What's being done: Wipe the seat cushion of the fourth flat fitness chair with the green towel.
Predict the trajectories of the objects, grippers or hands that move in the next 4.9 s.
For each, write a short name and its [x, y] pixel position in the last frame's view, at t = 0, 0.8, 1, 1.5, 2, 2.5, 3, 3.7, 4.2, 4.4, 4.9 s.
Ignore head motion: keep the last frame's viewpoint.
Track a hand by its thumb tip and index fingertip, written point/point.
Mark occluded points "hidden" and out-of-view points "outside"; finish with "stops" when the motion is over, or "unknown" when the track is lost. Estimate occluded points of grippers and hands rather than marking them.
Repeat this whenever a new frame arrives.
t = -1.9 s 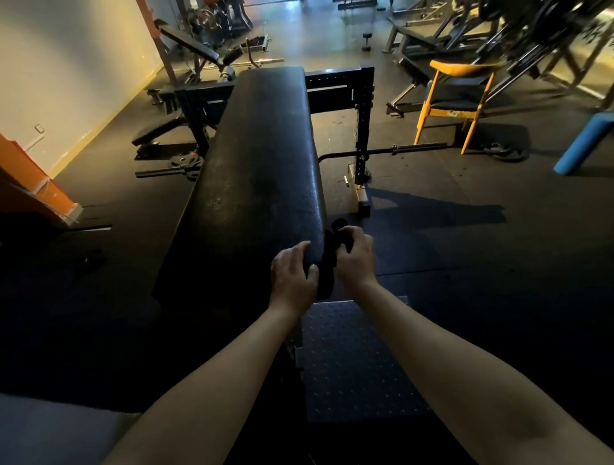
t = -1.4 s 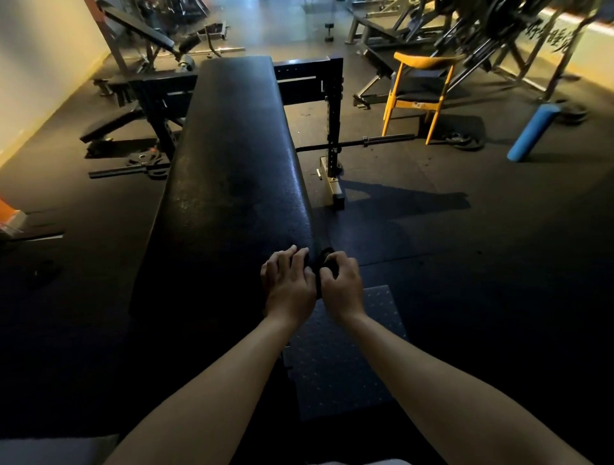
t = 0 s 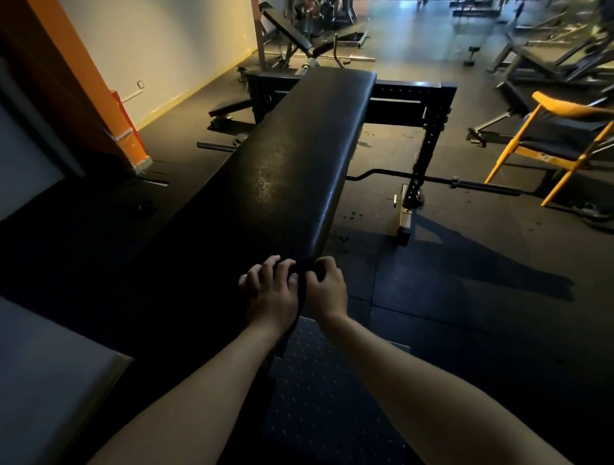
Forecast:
green and dark gray towel: [316, 269] [312, 271] [325, 239] [328, 233] [323, 240] [316, 249] [320, 248] [324, 256] [335, 217] [328, 233] [345, 199]
left hand: [294, 275]/[287, 266] [293, 276]/[289, 262] [294, 277]/[289, 263] [301, 262]/[292, 244] [301, 261]/[293, 244] [301, 258]/[291, 245] [296, 257]/[289, 248] [305, 261]/[292, 244] [307, 259]/[293, 241] [309, 255]/[295, 238] [321, 232]/[307, 216]
right hand: [308, 272]/[310, 265] [310, 271]/[310, 270] [319, 246]/[322, 237] [323, 234]/[325, 228] [318, 241]/[319, 235] [313, 249]/[311, 247] [316, 248]/[315, 247] [317, 257]/[317, 256] [330, 218]/[332, 210] [321, 236]/[320, 231] [340, 203]/[340, 195]

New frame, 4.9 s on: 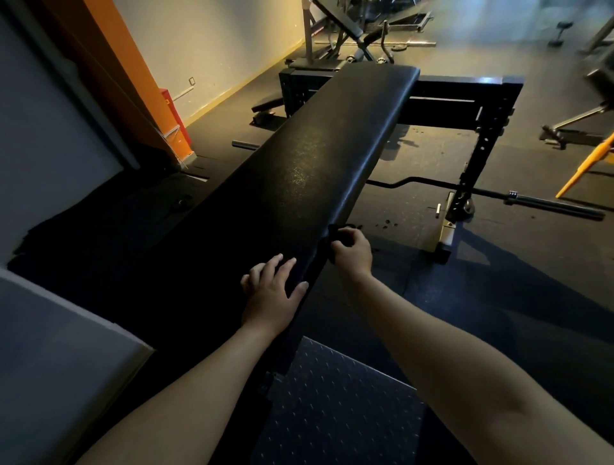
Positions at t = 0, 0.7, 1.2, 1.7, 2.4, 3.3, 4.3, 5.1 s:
green and dark gray towel: [339, 238] [342, 235] [314, 289] [322, 297] [365, 280] [368, 269] [346, 196] [351, 194]
left hand: [302, 280]/[291, 256] [303, 279]/[291, 259] [300, 280]/[290, 259] [331, 313]/[324, 290] [355, 282]/[347, 274] [361, 269]/[350, 249] [323, 244]/[314, 223] [323, 235]/[312, 220]
right hand: [331, 243]/[334, 232] [337, 236]/[339, 226] [314, 282]/[313, 277] [325, 273]/[323, 266] [380, 266]/[379, 257] [377, 254]/[369, 254] [342, 199]/[349, 196] [350, 197]/[354, 188]

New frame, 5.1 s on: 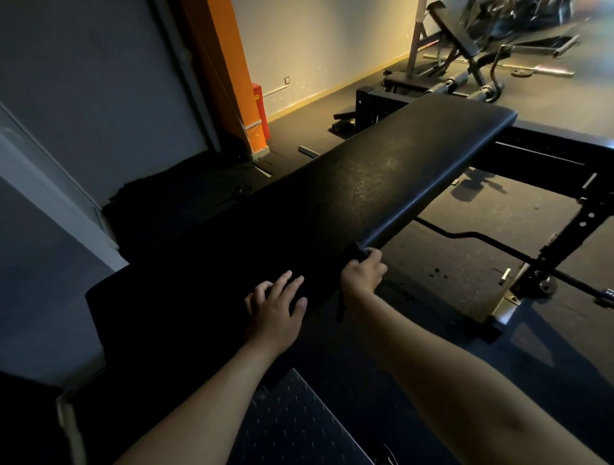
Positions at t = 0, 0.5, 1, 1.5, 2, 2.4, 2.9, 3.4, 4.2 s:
green and dark gray towel: [356, 256] [315, 297] [341, 273] [386, 226] [354, 259] [391, 217] [367, 251] [382, 236] [414, 208]
left hand: [302, 297]/[300, 275] [302, 302]/[300, 273] [308, 294]/[302, 271] [331, 276]/[324, 254] [337, 255]/[337, 244] [356, 248]/[350, 231] [355, 254]/[352, 235] [378, 244]/[361, 211] [391, 229]/[376, 204]
right hand: [354, 259]/[363, 250] [319, 298]/[317, 290] [340, 275]/[337, 263] [387, 233]/[390, 218] [352, 264]/[347, 254] [392, 223]/[390, 207] [367, 258]/[366, 238] [381, 252]/[372, 221] [419, 213]/[415, 193]

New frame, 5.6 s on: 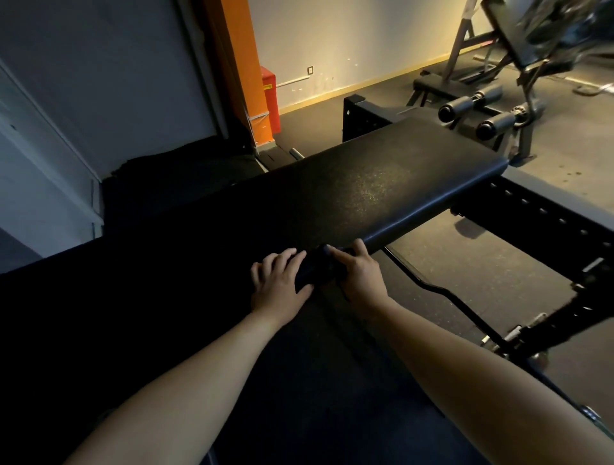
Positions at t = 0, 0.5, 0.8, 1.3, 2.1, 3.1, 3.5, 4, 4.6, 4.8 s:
green and dark gray towel: [329, 263] [339, 256] [317, 268] [338, 258] [429, 203] [431, 204] [437, 196] [446, 200] [490, 170] [496, 167]
left hand: [310, 280]/[301, 247] [308, 278]/[301, 247] [308, 287]/[302, 247] [332, 270]/[330, 219] [381, 241]/[368, 215] [408, 223]/[398, 196] [411, 220]/[400, 195] [449, 201]/[441, 170] [470, 187]/[468, 166] [468, 187]/[467, 168]
right hand: [335, 271]/[329, 241] [339, 267]/[344, 237] [318, 293]/[313, 257] [338, 273]/[328, 245] [440, 212]/[433, 189] [441, 213]/[431, 191] [445, 211]/[440, 182] [446, 207]/[443, 183] [498, 175]/[493, 159] [507, 166]/[503, 158]

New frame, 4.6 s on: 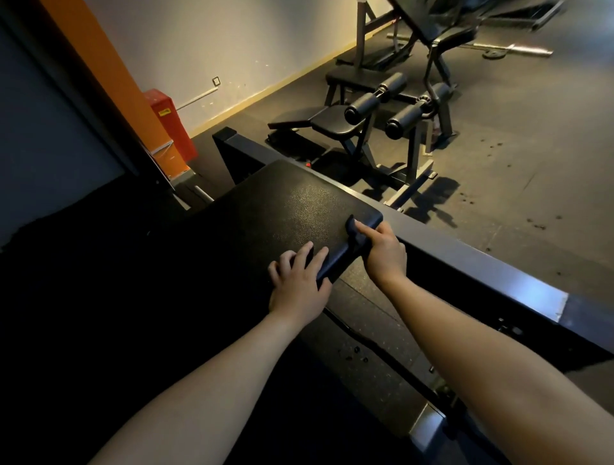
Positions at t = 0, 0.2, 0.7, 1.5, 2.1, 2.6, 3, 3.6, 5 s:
green and dark gray towel: [357, 236] [365, 228] [351, 253] [339, 280] [393, 399] outside outside hidden outside
left hand: [328, 276]/[323, 244] [326, 276]/[322, 246] [326, 276]/[321, 246] [321, 275]/[323, 256] [387, 380]/[388, 372] outside outside unknown
right hand: [367, 241]/[358, 220] [376, 226]/[372, 213] [355, 270]/[354, 243] [332, 293]/[330, 268] [397, 396]/[405, 373] outside outside unknown

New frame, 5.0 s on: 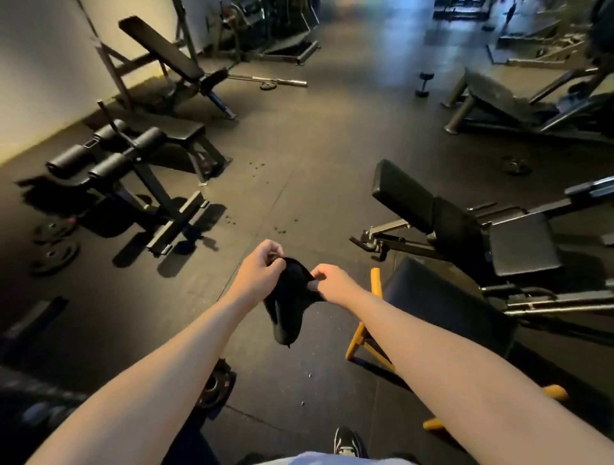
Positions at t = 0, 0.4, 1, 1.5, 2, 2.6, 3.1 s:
green and dark gray towel: [289, 297] [270, 250] [205, 170] [190, 133] [170, 119] [142, 103] [144, 125]
left hand: [280, 261]/[282, 258] [245, 231]/[245, 229] [197, 169]/[198, 166] [184, 132]/[184, 126] [150, 111]/[146, 110] [136, 101]/[136, 101] [143, 126]/[141, 125]
right hand: [315, 283]/[311, 279] [281, 224]/[281, 229] [213, 160]/[208, 163] [194, 125]/[191, 126] [162, 108]/[164, 105] [143, 96]/[137, 98] [145, 123]/[146, 126]

